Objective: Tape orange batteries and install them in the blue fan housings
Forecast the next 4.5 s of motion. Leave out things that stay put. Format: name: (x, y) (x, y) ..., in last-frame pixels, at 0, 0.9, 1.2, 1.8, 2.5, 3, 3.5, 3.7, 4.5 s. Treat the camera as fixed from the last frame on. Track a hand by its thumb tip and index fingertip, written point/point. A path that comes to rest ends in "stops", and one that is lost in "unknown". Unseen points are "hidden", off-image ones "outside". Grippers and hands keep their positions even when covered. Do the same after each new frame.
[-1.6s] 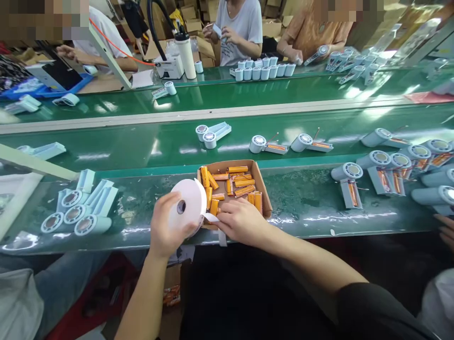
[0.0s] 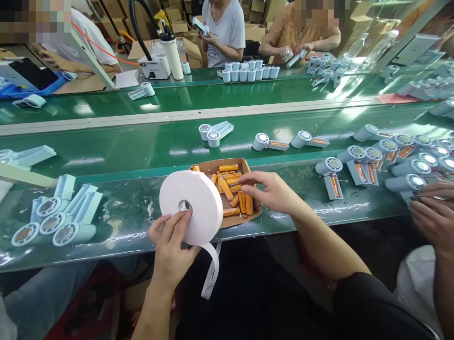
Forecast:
white tape roll: (190, 206) (191, 209) (190, 210) (222, 228) (219, 203) stops
orange battery: (236, 181) (241, 187) (237, 197) (339, 145) (285, 182) (261, 141) (250, 149) (252, 147) (263, 139)
blue fan housing: (219, 135) (219, 135) (219, 135) (219, 135) (243, 131) (248, 148) (248, 147) (250, 147) (256, 140)
left hand: (195, 229)/(192, 210) (187, 233)/(197, 215) (180, 232)/(201, 221) (222, 248)/(224, 224) (241, 143)/(241, 141) (240, 147)/(242, 149) (245, 141)/(248, 143) (247, 141)/(250, 143) (209, 233)/(224, 205)
right hand: (241, 192)/(238, 187) (237, 201)/(236, 195) (233, 209)/(235, 209) (322, 150)/(317, 145) (288, 181)/(285, 167) (258, 145)/(256, 136) (248, 155)/(246, 147) (251, 154)/(247, 148) (266, 143)/(264, 138)

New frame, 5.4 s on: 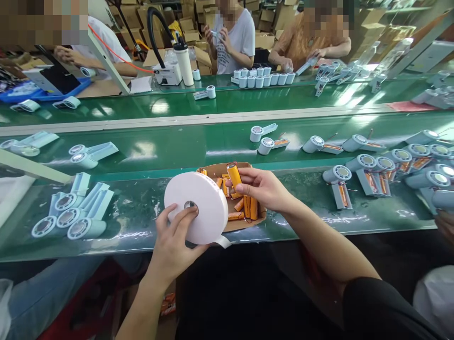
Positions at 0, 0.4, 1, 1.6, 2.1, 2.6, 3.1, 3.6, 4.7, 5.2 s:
white tape roll: (196, 207) (192, 201) (224, 205) (234, 198) (234, 198) (234, 198) (234, 198) (234, 198) (234, 198) hidden
orange battery: (234, 177) (238, 196) (320, 148) (294, 189) (305, 187) (312, 188) (265, 150) (259, 155) (260, 151) (268, 152)
blue fan housing: (262, 131) (262, 131) (262, 131) (262, 131) (280, 126) (252, 151) (249, 159) (252, 155) (257, 147) (263, 144)
left hand: (204, 234)/(197, 212) (201, 222)/(201, 208) (233, 239)/(228, 213) (283, 182)/(283, 192) (286, 127)/(280, 127) (238, 157)/(243, 159) (246, 158)/(244, 159) (256, 153)/(253, 149) (246, 158)/(249, 154) unknown
right hand: (235, 187)/(226, 175) (233, 209)/(231, 204) (310, 156)/(310, 148) (273, 202)/(266, 188) (301, 194)/(293, 192) (305, 194)/(305, 181) (262, 153)/(260, 145) (256, 164)/(253, 154) (261, 153)/(257, 153) (260, 150)/(257, 146)

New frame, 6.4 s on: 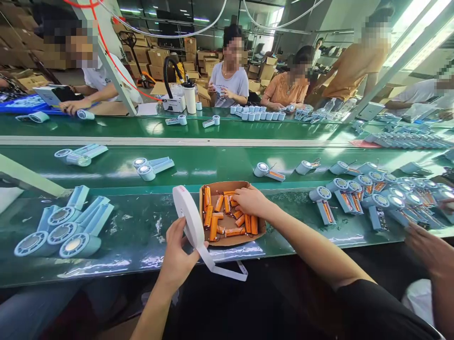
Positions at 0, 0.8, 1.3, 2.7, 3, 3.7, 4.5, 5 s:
white tape roll: (188, 217) (189, 218) (190, 221) (212, 216) (221, 214) (231, 211) (237, 205) (237, 205)
orange battery: hidden hidden hidden (254, 205) (274, 199) (311, 162) (322, 180) (333, 189)
blue fan housing: (156, 169) (156, 169) (156, 169) (156, 169) (156, 169) (156, 169) (203, 163) (209, 167)
left hand: (204, 241)/(190, 217) (200, 243)/(187, 220) (202, 246)/(188, 220) (200, 247)/(208, 223) unknown
right hand: (237, 206)/(234, 203) (237, 209)/(236, 212) (241, 202)/(230, 203) (246, 227)/(253, 226) (247, 212)/(239, 203) (309, 162)/(309, 154) (320, 185)/(313, 182) (327, 194)/(322, 191)

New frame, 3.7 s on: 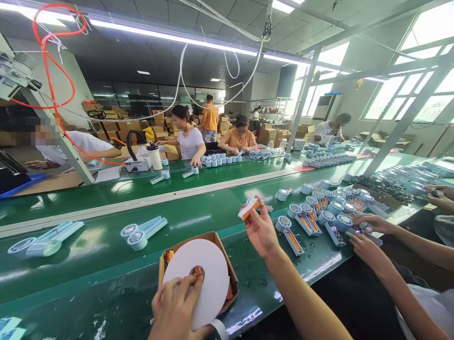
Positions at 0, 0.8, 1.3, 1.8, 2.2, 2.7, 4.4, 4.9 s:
orange battery: (249, 210) (265, 229) (278, 238) (229, 225) (224, 228) hidden (256, 211) (256, 211)
blue fan housing: (147, 234) (163, 227) (169, 231) (212, 232) (217, 235) (212, 231) (249, 210) (249, 210)
left hand: (195, 324)/(200, 279) (158, 234)/(164, 236) (158, 236)/(166, 240) (207, 233)/(207, 234) (211, 231)/(212, 232) (215, 224)/(217, 225) unknown
right hand: (255, 206)/(256, 196) (273, 222)/(269, 220) (282, 229)/(281, 226) (228, 224)/(227, 213) (221, 230)/(215, 223) (216, 237)/(215, 235) outside (206, 259)/(208, 254)

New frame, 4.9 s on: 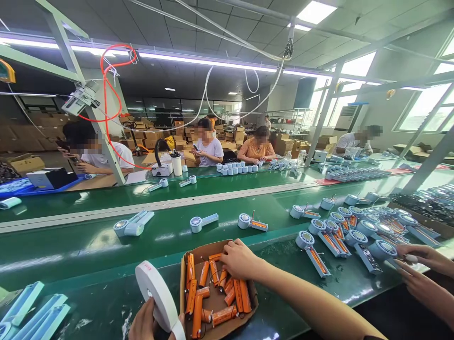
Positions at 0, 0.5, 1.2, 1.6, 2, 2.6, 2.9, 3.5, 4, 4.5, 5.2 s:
white tape roll: hidden (161, 289) (191, 271) (195, 268) (207, 291) (216, 271) (216, 271) (216, 271) (216, 271) (216, 271) (210, 279)
orange battery: (216, 257) (216, 258) (229, 253) (237, 264) (250, 255) (287, 270) (300, 276) (289, 265) (260, 218) (247, 224) hidden
blue fan housing: (203, 222) (203, 222) (203, 222) (203, 222) (203, 222) (226, 216) (224, 217) (232, 215) (240, 228) (241, 227) (242, 222)
right hand: (223, 265)/(225, 261) (221, 264)/(219, 260) (228, 261)/(219, 249) (231, 279)/(223, 267) (253, 249)/(251, 240) (288, 268)/(283, 260) (299, 274)/(291, 265) (270, 280)/(260, 264) (250, 221)/(247, 215) (245, 232)/(239, 226) (245, 230)/(241, 230)

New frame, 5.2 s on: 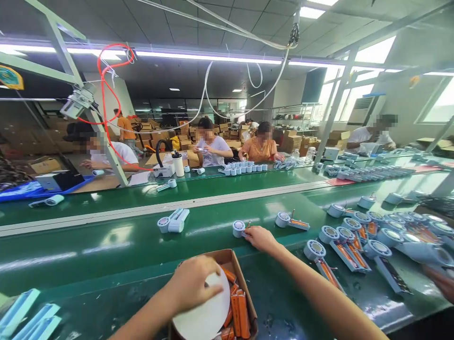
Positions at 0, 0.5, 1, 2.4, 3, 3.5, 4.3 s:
white tape roll: (202, 302) (193, 307) (119, 317) (177, 314) (175, 313) (172, 312) (219, 300)
orange battery: hidden hidden hidden (225, 292) (231, 307) (222, 317) (257, 292)
blue fan housing: (243, 230) (244, 231) (260, 239) stops
left hand: (221, 288)/(223, 279) outside/(199, 305) outside/(129, 317) outside/(180, 318) outside/(180, 310) outside/(180, 313) outside/(224, 290)
right hand: (248, 238)/(244, 237) (247, 236)/(247, 232) outside (225, 289)/(229, 299) (224, 314)/(217, 304) (214, 335)/(217, 333) (247, 300)/(247, 285)

